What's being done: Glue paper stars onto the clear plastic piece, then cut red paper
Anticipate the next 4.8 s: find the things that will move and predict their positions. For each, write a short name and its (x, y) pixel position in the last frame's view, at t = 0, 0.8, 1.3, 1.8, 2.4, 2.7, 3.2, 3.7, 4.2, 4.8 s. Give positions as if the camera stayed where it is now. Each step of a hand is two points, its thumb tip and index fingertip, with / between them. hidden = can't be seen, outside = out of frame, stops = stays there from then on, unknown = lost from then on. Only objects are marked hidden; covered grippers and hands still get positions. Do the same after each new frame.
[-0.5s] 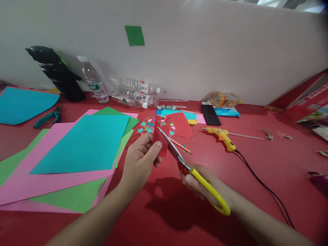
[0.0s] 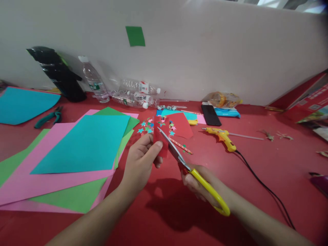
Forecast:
small red paper strip: (161, 138) (161, 138) (160, 140) (167, 143) (167, 144) (167, 143) (167, 142) (167, 141) (159, 134) (156, 130)
left hand: (161, 142)/(161, 149) (162, 141)/(163, 146) (157, 137)/(157, 148) (164, 141)/(163, 154) (164, 143)/(162, 156) (164, 143)/(161, 158) (164, 143)/(162, 157) (163, 142)/(161, 156) (160, 136)/(157, 139) (156, 134)/(152, 137)
right hand: (184, 177)/(193, 186) (183, 178)/(192, 184) (183, 177)/(193, 184) (194, 177)/(191, 185) (189, 176)/(189, 187) (186, 177)/(190, 191) (182, 175)/(189, 192) (184, 176)/(193, 189) (183, 173)/(192, 182) (181, 176)/(190, 185)

